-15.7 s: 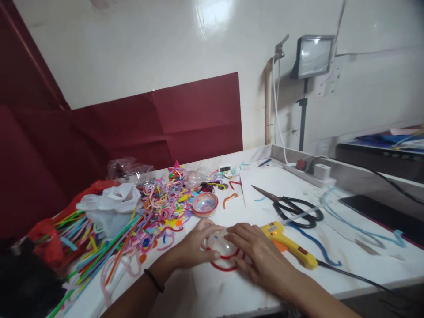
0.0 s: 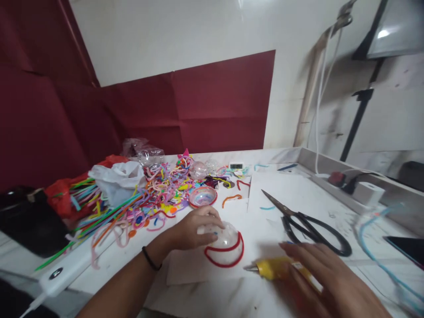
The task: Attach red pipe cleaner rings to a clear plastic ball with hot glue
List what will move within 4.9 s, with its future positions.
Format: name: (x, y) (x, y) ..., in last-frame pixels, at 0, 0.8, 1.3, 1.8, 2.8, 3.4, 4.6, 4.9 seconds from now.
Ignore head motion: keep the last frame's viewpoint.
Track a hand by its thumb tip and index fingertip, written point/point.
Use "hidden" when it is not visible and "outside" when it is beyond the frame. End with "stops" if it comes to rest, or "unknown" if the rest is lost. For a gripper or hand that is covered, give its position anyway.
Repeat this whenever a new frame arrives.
yellow hot glue gun: (282, 269) (270, 273) stops
left hand: (220, 239)/(226, 232) (216, 237)/(224, 228) (221, 257)/(227, 238) (221, 247)/(229, 237) (215, 239)/(218, 242) (217, 244)/(215, 246) (223, 260)/(214, 245) (221, 253)/(216, 244)
right hand: (281, 258)/(266, 245) (248, 236)/(237, 237) (244, 235)/(239, 237) (241, 235)/(239, 236) (235, 243)/(235, 249) (232, 243)/(234, 251) (234, 247)/(232, 253) (235, 247)/(231, 253)

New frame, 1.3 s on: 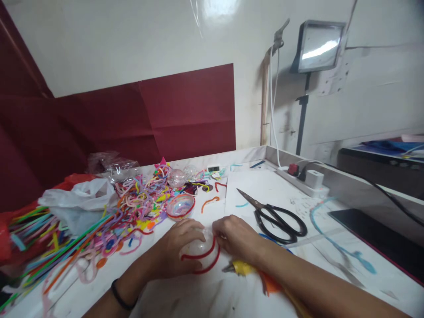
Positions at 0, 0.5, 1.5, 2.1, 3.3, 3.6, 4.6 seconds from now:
left hand: (200, 267)/(204, 245) (199, 256)/(206, 244) (192, 249)/(196, 252) (194, 255)/(193, 257) (200, 270)/(192, 256) (199, 263)/(194, 255) (192, 263)/(191, 256)
right hand: (222, 238)/(218, 241) (219, 239)/(218, 241) (213, 249)/(213, 255) (210, 249)/(211, 258) (212, 253)/(210, 260) stops

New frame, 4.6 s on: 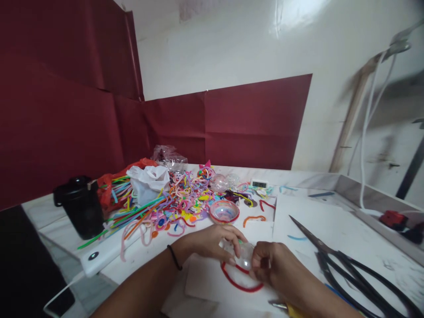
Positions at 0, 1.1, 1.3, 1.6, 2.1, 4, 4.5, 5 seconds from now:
left hand: (242, 270)/(238, 262) (243, 267)/(243, 266) (243, 268)/(244, 264) (244, 270)/(244, 263) (239, 268)/(245, 252) (246, 277)/(250, 247) (246, 281)/(251, 250) (240, 271)/(250, 243)
right hand: (259, 273)/(255, 275) (259, 270)/(251, 270) (258, 269)/(251, 271) (249, 271)/(254, 268) (291, 256)/(300, 263) unknown

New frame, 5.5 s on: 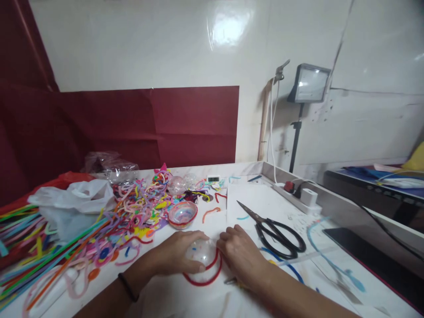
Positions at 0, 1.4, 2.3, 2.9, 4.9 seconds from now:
left hand: (201, 273)/(208, 241) (200, 271)/(209, 244) (193, 283)/(205, 242) (185, 283)/(203, 242) (187, 263)/(205, 243)
right hand: (224, 244)/(222, 254) (212, 263)/(220, 265) (208, 263)/(217, 262) (204, 265)/(218, 262) unknown

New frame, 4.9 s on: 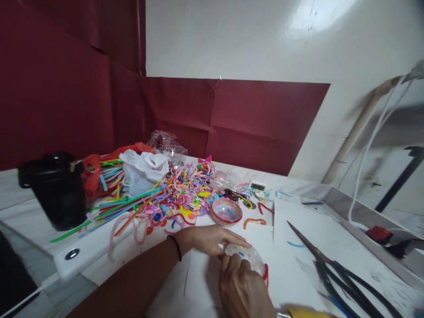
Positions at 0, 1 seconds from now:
left hand: (230, 258)/(253, 248) (237, 264)/(254, 248)

